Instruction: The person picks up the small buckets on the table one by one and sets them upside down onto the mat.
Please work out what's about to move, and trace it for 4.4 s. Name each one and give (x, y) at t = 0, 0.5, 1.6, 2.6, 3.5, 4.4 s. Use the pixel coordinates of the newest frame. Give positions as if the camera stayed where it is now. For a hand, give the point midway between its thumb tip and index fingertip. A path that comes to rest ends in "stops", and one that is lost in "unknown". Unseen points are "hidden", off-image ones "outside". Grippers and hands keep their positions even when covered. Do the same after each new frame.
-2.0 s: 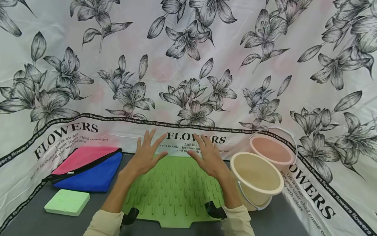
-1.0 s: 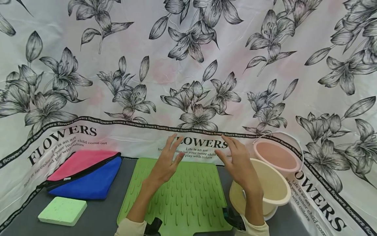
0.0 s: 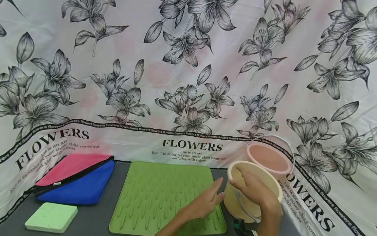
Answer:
cream plastic bucket: (252, 190) (254, 191) (252, 190) (239, 175) (213, 146) (195, 147)
left hand: (226, 183) (232, 195) (233, 203) (222, 194) (200, 167) (166, 154)
right hand: (234, 173) (232, 184) (237, 192) (229, 182) (218, 154) (224, 148)

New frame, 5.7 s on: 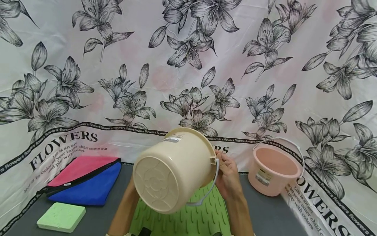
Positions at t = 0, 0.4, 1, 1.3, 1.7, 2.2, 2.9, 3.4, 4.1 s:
cream plastic bucket: (174, 170) (175, 158) (164, 156) (159, 158) (157, 164) (154, 175) stops
right hand: (215, 149) (215, 151) (199, 158) (190, 163) (183, 172) (178, 183) (174, 189) (174, 190) (191, 173)

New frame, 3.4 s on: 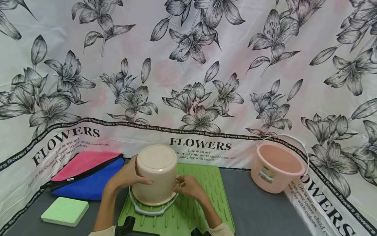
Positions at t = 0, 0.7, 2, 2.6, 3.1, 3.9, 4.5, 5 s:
pink plastic bucket: (277, 167) (277, 167) (277, 167) (279, 167) (275, 172) (268, 182) (251, 183) (240, 170)
left hand: (151, 165) (150, 166) (151, 165) (152, 165) (151, 164) (151, 164) (150, 162) (175, 155)
right hand: (176, 186) (193, 170) (266, 165) (275, 170) (270, 171) (255, 189) (261, 182) (258, 171)

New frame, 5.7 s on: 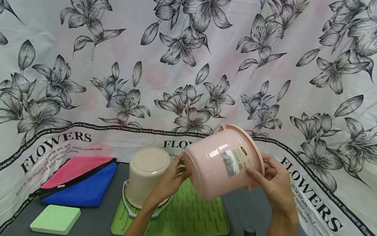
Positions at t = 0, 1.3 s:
pink plastic bucket: (224, 162) (213, 163)
right hand: (251, 161) (231, 160)

